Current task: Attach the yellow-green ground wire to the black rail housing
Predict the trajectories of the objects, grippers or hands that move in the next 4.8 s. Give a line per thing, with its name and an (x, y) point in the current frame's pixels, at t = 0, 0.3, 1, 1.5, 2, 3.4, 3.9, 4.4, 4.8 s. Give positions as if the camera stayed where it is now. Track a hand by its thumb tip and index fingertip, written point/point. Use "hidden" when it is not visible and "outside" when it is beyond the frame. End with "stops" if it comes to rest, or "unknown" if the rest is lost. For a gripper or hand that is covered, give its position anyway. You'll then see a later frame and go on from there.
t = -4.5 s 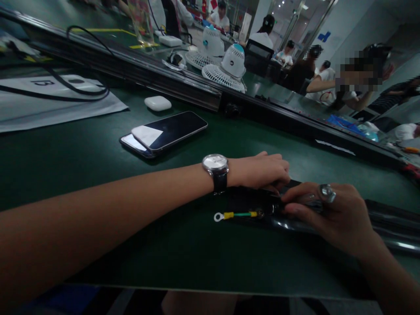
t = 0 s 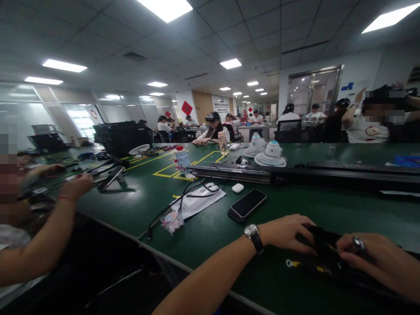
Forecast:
silver combination wrench: hidden (353, 241) (347, 246) (350, 241) (348, 249) (350, 244) (350, 246) (349, 233) (356, 241)
left hand: (317, 259)/(317, 254) (322, 256)/(321, 251) (322, 247)/(320, 245) (322, 247)/(322, 244) (322, 247)/(321, 243) (321, 248)/(323, 242) (321, 247)/(326, 245) (320, 248)/(323, 247) (322, 253)/(321, 252)

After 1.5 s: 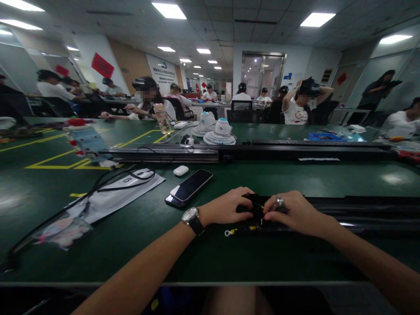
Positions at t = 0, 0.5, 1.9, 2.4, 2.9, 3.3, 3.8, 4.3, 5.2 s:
silver combination wrench: (272, 207) (270, 215) (272, 211) (271, 212) (271, 202) (275, 207) (295, 222) (277, 223) (270, 219)
left hand: (253, 218)/(254, 215) (253, 219)/(253, 215) (252, 220)/(254, 214) (253, 218)/(256, 215) (251, 220)/(254, 218) (252, 224)/(252, 223) (257, 230)/(261, 228) (257, 233)/(259, 230) (266, 221)/(267, 217)
right hand: (264, 217)/(265, 217) (264, 222)/(263, 223) (266, 216)/(264, 220) (265, 218)/(264, 222) (266, 202)/(265, 210) (273, 202)/(272, 210) (301, 213)/(289, 218) (271, 219)/(270, 227) (273, 225)/(265, 228)

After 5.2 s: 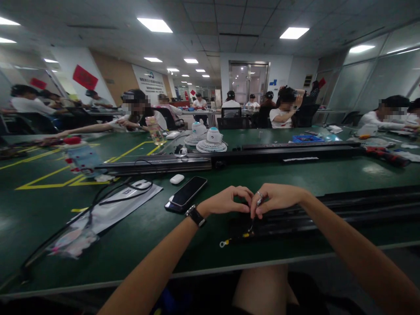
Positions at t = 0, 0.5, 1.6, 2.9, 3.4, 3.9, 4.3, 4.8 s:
silver combination wrench: (255, 213) (254, 209) (240, 207) (245, 213) stops
left hand: (253, 215)/(254, 212) (257, 220)/(259, 219) (253, 212)/(250, 211) (256, 229)/(252, 221) (253, 228)/(251, 221) (252, 229)/(251, 222) (250, 227)/(252, 221) (250, 225)/(253, 223)
right hand: (257, 217)/(253, 221) (250, 207)/(249, 209) outside/(213, 314) (268, 172)/(268, 168) stops

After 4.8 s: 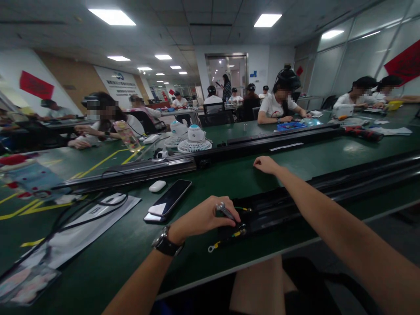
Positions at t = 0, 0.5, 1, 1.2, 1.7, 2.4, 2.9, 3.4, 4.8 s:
silver combination wrench: (230, 216) (227, 215) (228, 208) (230, 209) (227, 215) (229, 216) (231, 217) (243, 223) (231, 221)
left hand: (238, 226)/(241, 223) (238, 225)/(235, 221) (236, 211)/(238, 211) (237, 217)/(240, 215) (234, 222)/(239, 222) (236, 224)/(240, 222) (239, 225)/(238, 221) (249, 248)/(242, 238) (248, 233)/(235, 227)
right hand: (253, 167)/(253, 164) (251, 165)/(251, 163) (250, 165)/(250, 162) (252, 166)/(252, 164) (253, 167)/(253, 164) (252, 167)/(253, 164) (253, 167)/(253, 164) (256, 172)/(257, 172) (253, 173)/(254, 173)

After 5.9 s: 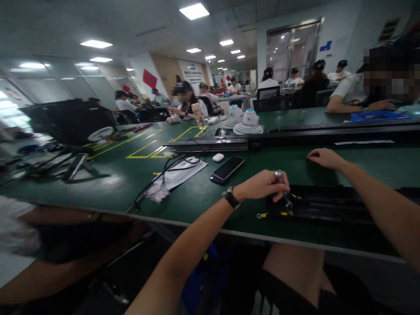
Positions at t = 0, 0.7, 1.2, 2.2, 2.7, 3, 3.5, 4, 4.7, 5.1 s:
left hand: (290, 190)/(285, 193) (291, 193)/(289, 197) (290, 186)/(288, 194) (291, 195)/(289, 199) (291, 199)/(286, 199) (291, 202)/(286, 200) (298, 204)/(287, 202) (295, 202)/(282, 200) (296, 195)/(284, 195) (295, 197)/(289, 197)

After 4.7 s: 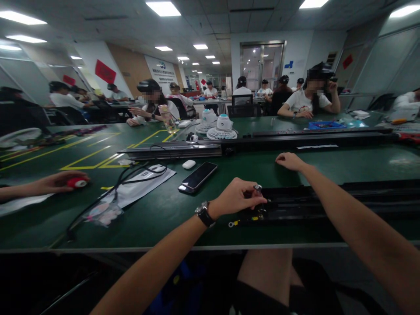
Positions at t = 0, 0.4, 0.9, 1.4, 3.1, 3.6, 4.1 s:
left hand: (267, 203)/(257, 204) (267, 205)/(261, 206) (266, 207)/(263, 206) (267, 210)/(265, 210) (271, 204)/(263, 205) (273, 204)/(264, 210) (269, 194)/(275, 187)

